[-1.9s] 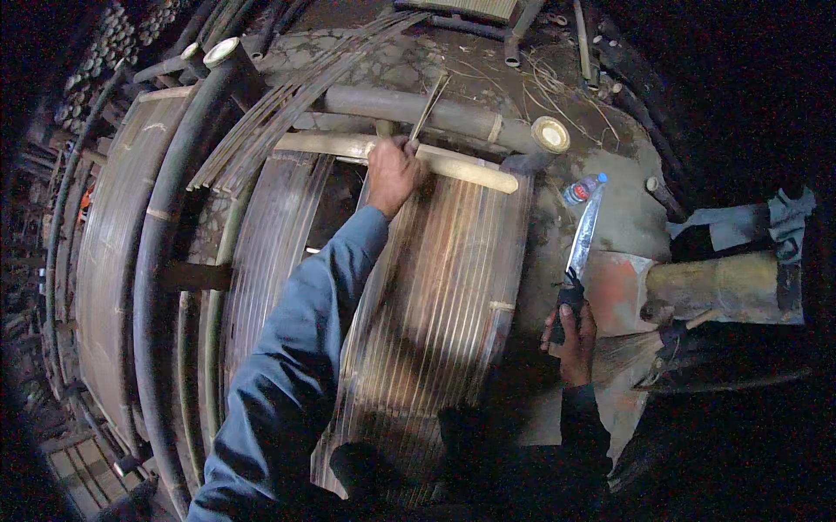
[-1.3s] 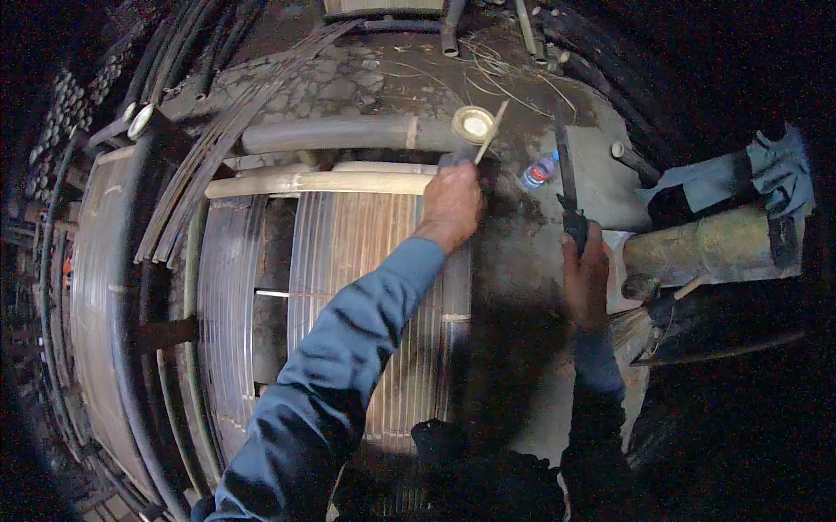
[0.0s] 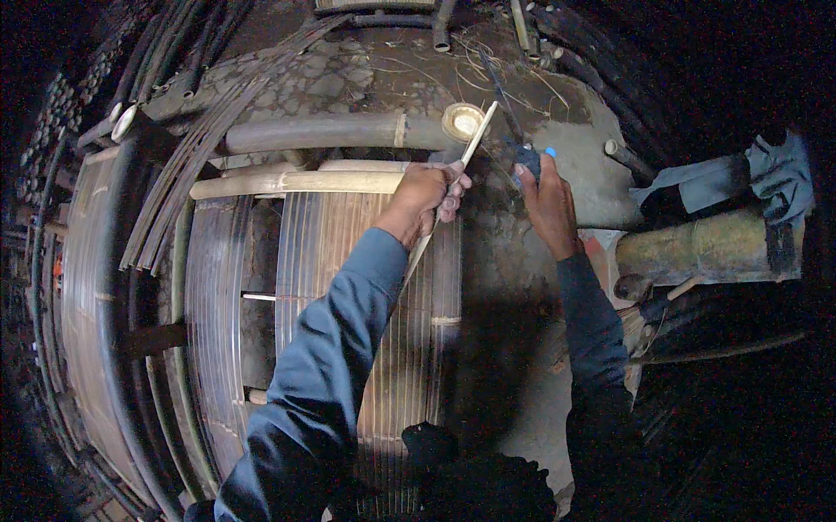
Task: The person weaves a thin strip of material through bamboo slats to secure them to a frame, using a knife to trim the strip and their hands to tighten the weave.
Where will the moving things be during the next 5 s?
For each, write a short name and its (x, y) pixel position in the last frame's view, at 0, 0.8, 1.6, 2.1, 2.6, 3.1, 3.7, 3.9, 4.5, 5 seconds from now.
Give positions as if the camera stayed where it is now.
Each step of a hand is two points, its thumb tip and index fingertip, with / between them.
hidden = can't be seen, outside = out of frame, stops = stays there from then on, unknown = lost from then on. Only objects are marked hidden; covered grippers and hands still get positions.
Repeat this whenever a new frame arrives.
knife with dark handle: (511, 123) (516, 113) (521, 229) hidden hidden hidden hidden hidden hidden hidden
long thin bamboo slat: (409, 271) (407, 313) (422, 280) (403, 316) (358, 311) (362, 346) (351, 477) (326, 480) (312, 483) (314, 484)
left hand: (455, 165)/(465, 183) (461, 160)/(475, 174) (471, 179)/(463, 189) (462, 184)/(458, 198) (399, 158)/(401, 166) (245, 297)/(247, 296) (340, 516)/(337, 514) (323, 516)/(322, 515) (309, 518)/(310, 518) outside
right hand: (525, 164)/(535, 163) (521, 155)/(533, 150) (509, 242)/(525, 237) (494, 156)/(478, 158) (481, 210)/(490, 222) (561, 356)/(569, 337) (390, 232)/(372, 216) (306, 246)/(299, 228) (286, 276)/(281, 256) (288, 290)/(283, 274)

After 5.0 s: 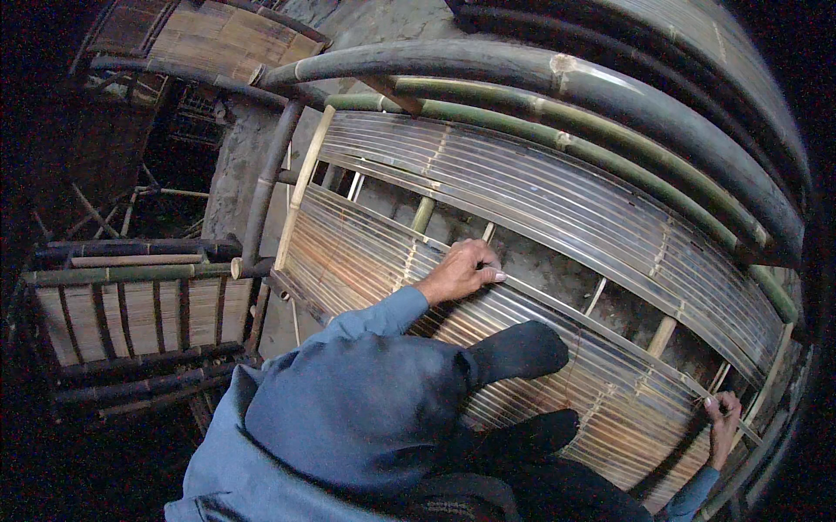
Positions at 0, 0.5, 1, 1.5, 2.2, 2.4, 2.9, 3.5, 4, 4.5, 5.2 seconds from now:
long thin bamboo slat: (555, 305) (557, 307) (572, 316) (569, 320) (558, 346) (570, 386) (529, 350) (527, 367) (565, 337) (599, 323) (585, 318)
left hand: (501, 279)/(494, 270) (503, 281)/(497, 275) (493, 269)/(488, 266) (482, 271)/(476, 266) (469, 276)/(459, 274) (437, 283)/(429, 280) (459, 291)/(442, 286) (451, 308)/(431, 298) (458, 266)/(439, 259) (448, 244)/(429, 243) (457, 258)/(453, 253)
right hand: (711, 403)/(719, 401) (710, 405)/(722, 401) (702, 410)/(717, 398) (708, 421)/(720, 411) (707, 471)/(719, 464) (697, 488)/(711, 482) (711, 481)/(718, 477) (713, 482)/(714, 484) (687, 431)/(700, 417) (694, 386)/(724, 381) (701, 389)/(725, 384)

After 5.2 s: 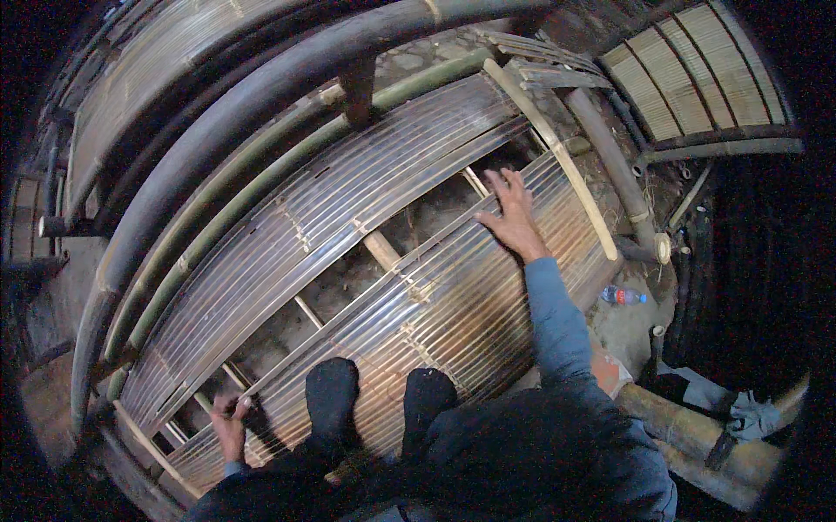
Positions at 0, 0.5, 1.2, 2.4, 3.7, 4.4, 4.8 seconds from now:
thin reddish binding strip: hidden (502, 210) (504, 210) (587, 301) (531, 214) (555, 244) (611, 290)
left hand: (243, 400)/(239, 400) (250, 386)/(238, 386) (196, 384)/(192, 366) (490, 201)/(490, 191) unknown
right hand: (481, 207)/(493, 174) (484, 268)/(496, 263) (506, 205)/(505, 204) (693, 391)/(691, 393) (545, 191)/(544, 199) (599, 252)/(589, 243) (648, 284)/(599, 177)

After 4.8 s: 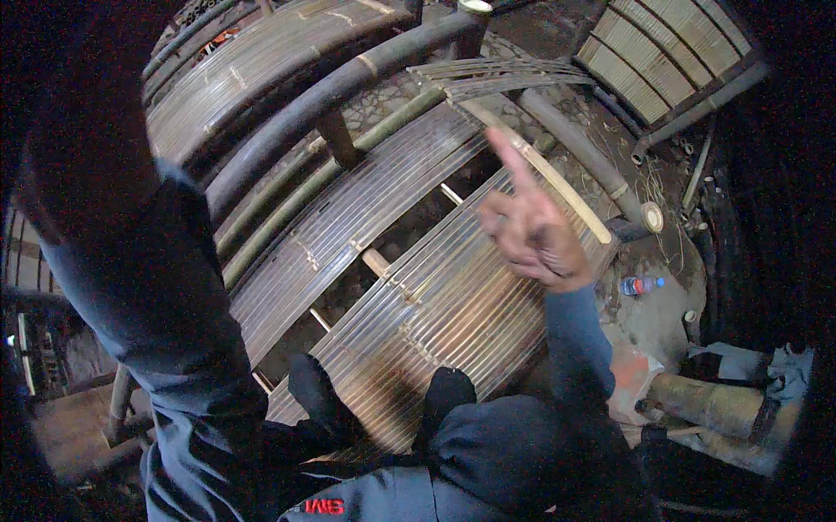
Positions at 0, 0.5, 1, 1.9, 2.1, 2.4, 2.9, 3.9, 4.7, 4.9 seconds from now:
long thin bamboo slat: (337, 325) (337, 325) (337, 325) (337, 325) (337, 325) (337, 325) (342, 333) (320, 322) stops
thin reddish binding strip: (503, 228) (576, 264) (577, 344) hidden hidden hidden hidden hidden hidden hidden
thin reddish binding strip: (379, 387) (379, 387) (379, 387) (379, 387) (379, 387) (379, 387) (379, 387) (393, 385) (423, 367) (409, 346)
left hand: outside (503, 38)/(501, 54) (499, 262)/(499, 237) (533, 268)/(554, 238) (317, 240)/(316, 221) (274, 353)/(281, 338) (318, 352)/(319, 347) (378, 392)/(376, 385) (403, 252)/(399, 240) (391, 188)/(388, 179)
right hand: (542, 213)/(495, 147) (676, 354)/(685, 339) (664, 465)/(661, 462) (544, 362)/(555, 348) (488, 359)/(500, 335) (529, 382)/(531, 368) (526, 428)/(536, 420) (392, 392)/(386, 396) (425, 426)/(420, 428) (419, 422)/(411, 427)

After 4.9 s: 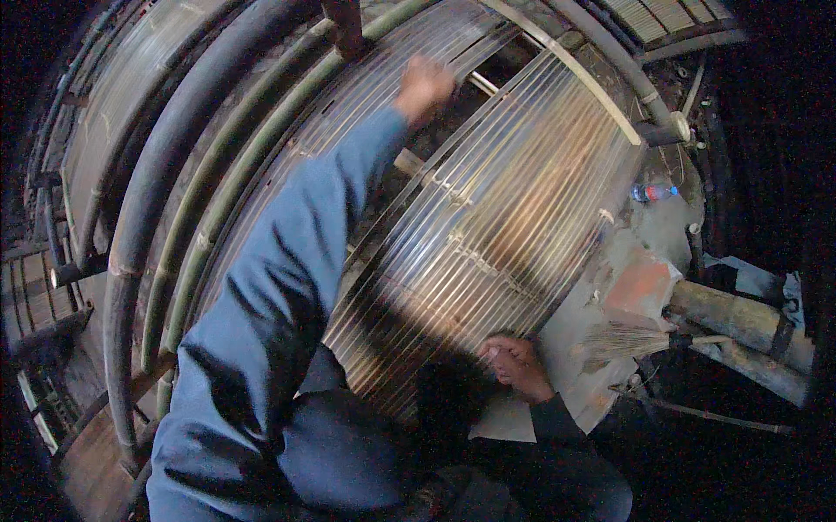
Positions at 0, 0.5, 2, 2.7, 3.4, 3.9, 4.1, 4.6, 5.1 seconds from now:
thin reddish binding strip: (468, 261) (515, 308) (409, 240) (400, 263) (589, 250) (567, 340) (563, 345) (427, 273) (446, 270)
left hand: (434, 84)/(428, 75) (391, 283)/(390, 268) (390, 260)/(391, 265) (382, 270)/(389, 271) (382, 263)/(386, 267) (378, 269)/(381, 265) (380, 280)/(378, 263) (353, 328)/(347, 301) (334, 337)/(333, 322)
right hand: (490, 349)/(480, 355) (657, 323)/(652, 307) (394, 234)/(398, 233) (382, 281)/(370, 261) (779, 263)/(776, 245) unknown

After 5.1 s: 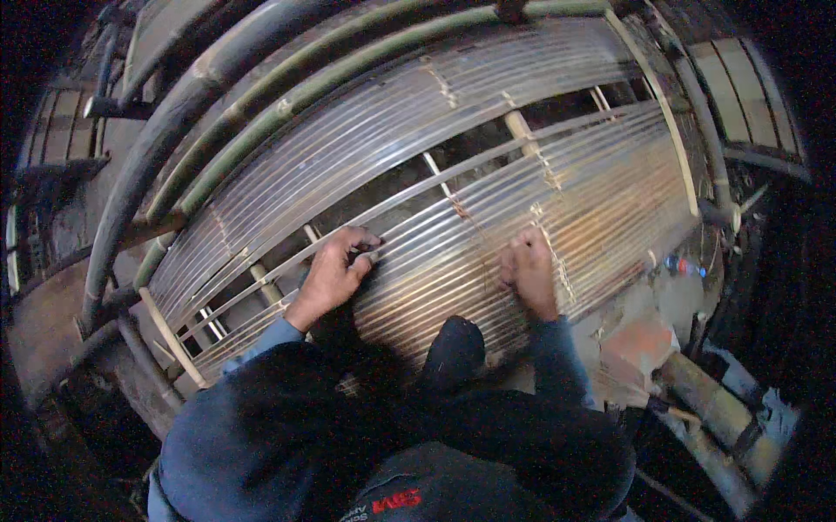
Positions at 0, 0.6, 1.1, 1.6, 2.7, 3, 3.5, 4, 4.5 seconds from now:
long thin bamboo slat: (436, 179) (436, 179) (436, 179) (454, 167) (429, 182) (442, 189) (447, 196) (447, 198) (446, 187)
thin reddish binding strip: (490, 238) (485, 287) (595, 307) (603, 307) (572, 278) (603, 264) (480, 212) (468, 209) (460, 191)
left hand: (371, 257)/(374, 242) (427, 255)/(435, 250) (454, 253)/(462, 231) (457, 172)/(452, 185) (489, 209)/(489, 186) (434, 189)/(427, 187) (426, 183)/(425, 186) (432, 188)/(434, 183) (435, 192)/(436, 191)
right hand: (513, 242)/(513, 246) (542, 343)/(537, 340) (683, 399)/(689, 386) (724, 399)/(717, 394) (609, 309)/(601, 306) (678, 267)/(669, 252) (477, 166)/(481, 168) (449, 160)/(454, 161) (488, 182)/(474, 175)

